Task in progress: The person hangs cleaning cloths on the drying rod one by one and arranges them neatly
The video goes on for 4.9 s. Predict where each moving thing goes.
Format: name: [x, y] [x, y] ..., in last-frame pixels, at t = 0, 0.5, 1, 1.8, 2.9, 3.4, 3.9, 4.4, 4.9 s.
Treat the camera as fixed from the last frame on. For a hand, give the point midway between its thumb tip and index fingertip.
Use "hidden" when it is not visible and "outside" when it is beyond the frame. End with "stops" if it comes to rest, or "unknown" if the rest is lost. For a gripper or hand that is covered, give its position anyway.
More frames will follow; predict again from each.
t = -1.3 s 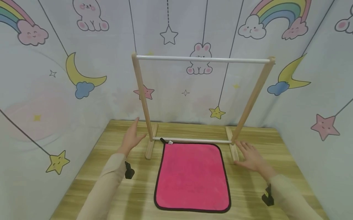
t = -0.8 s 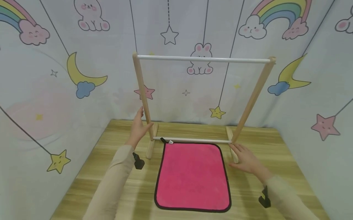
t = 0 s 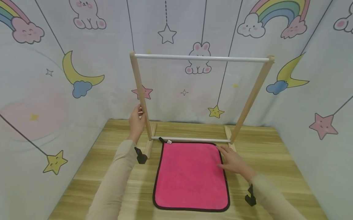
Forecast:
pink cleaning cloth with black trim: [191, 175] [191, 175] [191, 175] [191, 175] [190, 175] [190, 175] [190, 175] [190, 173] [194, 166]
right hand: [213, 154] [208, 154] [208, 150] [209, 150] [202, 156] [202, 156] [201, 154] [199, 149] [201, 140]

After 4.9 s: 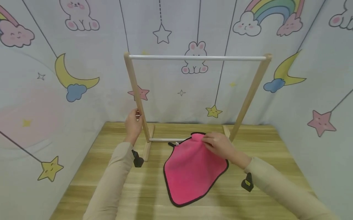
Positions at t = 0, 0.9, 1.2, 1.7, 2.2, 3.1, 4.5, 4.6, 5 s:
pink cleaning cloth with black trim: [193, 168] [204, 141] [208, 131] [211, 120] [212, 99] [214, 79] [213, 86] stops
right hand: [199, 141] [205, 120] [207, 109] [212, 92] [216, 67] [223, 37] [213, 56] stops

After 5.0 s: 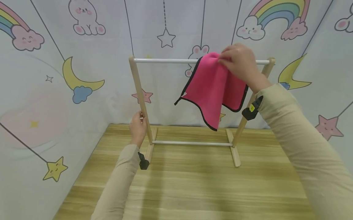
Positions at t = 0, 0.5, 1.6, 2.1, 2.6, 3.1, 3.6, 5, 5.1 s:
pink cleaning cloth with black trim: [214, 89] [213, 82] [209, 89] [210, 77] [214, 84] [210, 81] [211, 84] stops
left hand: [142, 114] [143, 114] [142, 114] [142, 114] [142, 114] [142, 114] [142, 115] [168, 92] [166, 88]
right hand: [215, 59] [222, 46] [204, 60] [216, 47] [210, 62] [213, 49] [209, 63] [211, 55] [210, 53]

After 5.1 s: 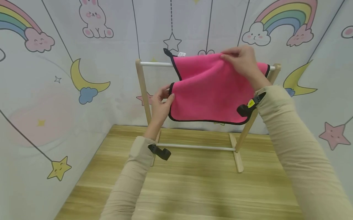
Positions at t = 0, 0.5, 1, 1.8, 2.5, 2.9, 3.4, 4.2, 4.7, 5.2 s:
pink cleaning cloth with black trim: [215, 87] [214, 90] [213, 91] [211, 90] [211, 91] [213, 91] [213, 91] [209, 85] [214, 85] [211, 85]
left hand: [171, 91] [172, 90] [172, 91] [171, 82] [171, 84] [172, 85] [172, 87] [160, 78] [166, 77] [167, 87]
right hand: [216, 57] [216, 66] [218, 65] [221, 60] [251, 93] [248, 101] [247, 98] [255, 67] [259, 64] [254, 77]

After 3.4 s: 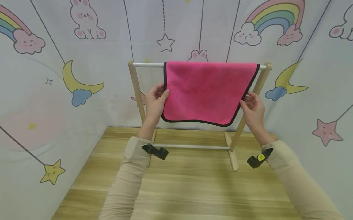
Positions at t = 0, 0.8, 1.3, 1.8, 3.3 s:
pink cleaning cloth with black trim: [206, 91] [201, 84] [207, 84] [204, 85] [202, 83]
left hand: [165, 87] [153, 78] [159, 78] [160, 88] [156, 94]
right hand: [239, 97] [246, 67] [251, 64] [245, 76] [241, 91]

